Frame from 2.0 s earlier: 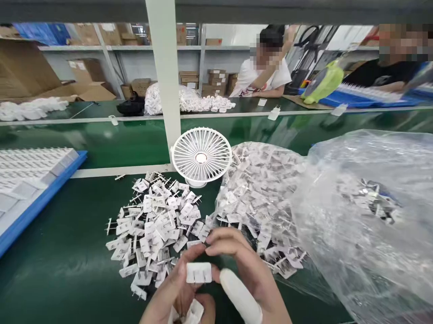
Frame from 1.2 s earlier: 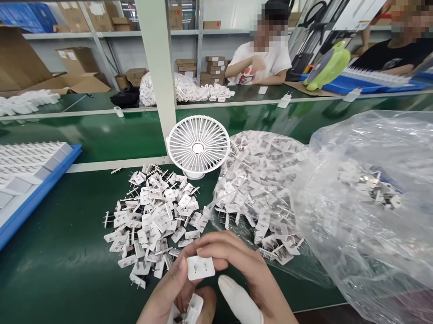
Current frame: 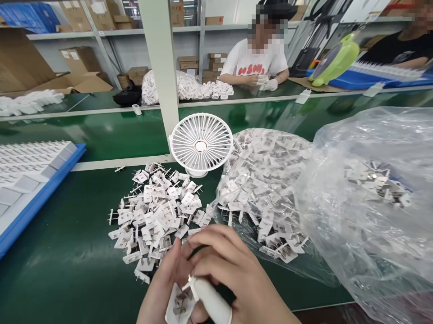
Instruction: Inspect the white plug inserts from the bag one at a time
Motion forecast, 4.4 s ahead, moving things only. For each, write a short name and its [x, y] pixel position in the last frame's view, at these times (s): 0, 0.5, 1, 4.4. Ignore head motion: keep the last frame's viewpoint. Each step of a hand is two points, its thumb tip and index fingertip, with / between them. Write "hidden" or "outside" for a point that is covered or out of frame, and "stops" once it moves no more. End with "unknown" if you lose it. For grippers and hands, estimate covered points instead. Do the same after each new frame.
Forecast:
white plug insert: [191, 286] [210, 272] [212, 266] hidden
small bunch of white plug inserts: [179, 306] [194, 314] [194, 316] [187, 322]
left hand: [183, 232]/[205, 239] [198, 250]/[220, 283] [199, 260]/[228, 270] [189, 256]/[206, 276]
right hand: [197, 281]/[192, 289] [220, 251]/[212, 269] [242, 262]/[208, 259] [238, 289]/[220, 247]

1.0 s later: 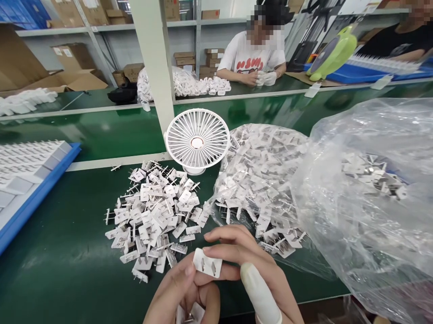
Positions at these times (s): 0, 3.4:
small bunch of white plug inserts: [190, 314] [183, 321]
left hand: [195, 257]/[225, 267] [185, 254]/[203, 274]
right hand: [238, 259]/[203, 257] [235, 285]/[216, 244]

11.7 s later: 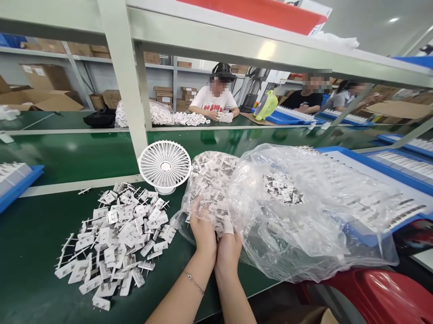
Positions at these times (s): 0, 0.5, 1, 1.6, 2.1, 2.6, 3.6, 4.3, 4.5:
pile of white plug inserts: [118, 241] [118, 241] [118, 241] [118, 241] [118, 241] [120, 225] [78, 234] [87, 229] [76, 235]
handful of white plug inserts: [216, 216] [214, 212] [210, 215] [210, 220] [206, 252] [104, 292] [29, 250] [15, 206] [12, 211]
left hand: [204, 201]/[203, 196] [202, 196]/[206, 194] [200, 194]/[208, 192] [204, 201]/[218, 199] [193, 228]/[206, 231] [109, 266]/[120, 246] [11, 253]/[17, 230] outside/[9, 187] outside/[6, 190]
right hand: [227, 214]/[231, 204] [222, 205]/[223, 200] [201, 211]/[202, 205] [208, 220]/[203, 200] unknown

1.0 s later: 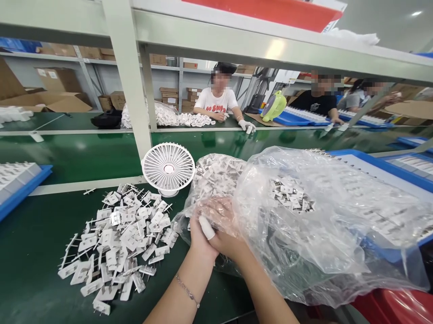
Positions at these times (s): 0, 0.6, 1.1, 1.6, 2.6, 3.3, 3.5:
pile of white plug inserts: [120, 243] [120, 243] [120, 243] [122, 227] [81, 235] [90, 229] [79, 236]
handful of white plug inserts: [213, 221] [213, 225] [208, 260] [104, 296] [34, 249] [23, 205] [20, 210]
left hand: [203, 198]/[212, 196] [207, 205]/[222, 204] [196, 234]/[209, 237] [110, 270]/[121, 249] [17, 251]/[23, 229] outside/[17, 186] outside/[15, 189]
right hand: [204, 216]/[205, 210] [211, 226]/[206, 205] unknown

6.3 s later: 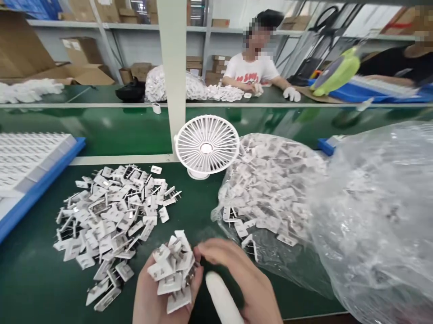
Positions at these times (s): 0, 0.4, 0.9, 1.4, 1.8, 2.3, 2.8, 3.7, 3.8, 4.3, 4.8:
handful of white plug inserts: [173, 270] [163, 271] [144, 272] [148, 268] [154, 266] [153, 265] [146, 269] [147, 278] stops
white plug insert: hidden [178, 237] [184, 231] [167, 221] [173, 215] stops
white plug insert: hidden hidden hidden hidden [168, 228] [178, 221] [175, 224] [179, 228] stops
left hand: [174, 247]/[177, 235] [164, 246]/[169, 242] [146, 246]/[148, 238] [150, 244]/[152, 237] [154, 242]/[157, 238] [154, 238]/[159, 231] [145, 242]/[149, 234] [153, 242]/[155, 239] [152, 243]/[155, 238] [151, 248]/[152, 244] [152, 249]/[153, 242]
right hand: [213, 277]/[198, 260] [174, 231]/[184, 238] [188, 217]/[192, 231] [176, 226]/[168, 228] [177, 226]/[177, 237] [186, 222]/[188, 233] [183, 221]/[185, 235] [185, 255]/[170, 254] [188, 255]/[174, 256] [185, 253]/[181, 243] [189, 257]/[167, 251]

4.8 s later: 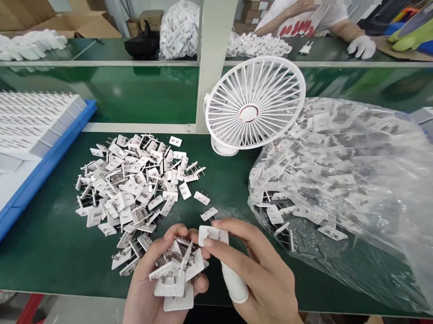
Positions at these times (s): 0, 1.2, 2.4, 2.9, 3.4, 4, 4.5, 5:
handful of white plug inserts: [177, 272] [179, 269] [183, 271] [175, 271] [181, 284] [182, 299] [186, 321] [186, 294]
white plug insert: [213, 237] [251, 259] [251, 259] hidden hidden hidden hidden hidden
white plug insert: hidden hidden [206, 248] [212, 246] [188, 219] stops
white plug insert: hidden hidden hidden hidden [190, 252] [228, 267] [244, 283] [228, 262]
left hand: [180, 234]/[183, 230] [177, 235]/[180, 230] [183, 235]/[186, 236] [178, 238]/[183, 236] [184, 239]/[192, 245] [192, 246]/[202, 247] [203, 267]/[210, 272] [191, 248]/[200, 247]
right hand: [229, 254]/[203, 247] [242, 260]/[237, 239] [215, 244]/[210, 261] [222, 252]/[213, 267] [193, 246]/[178, 247] [234, 281]/[225, 257] [265, 301]/[242, 266] [231, 252]/[218, 244]

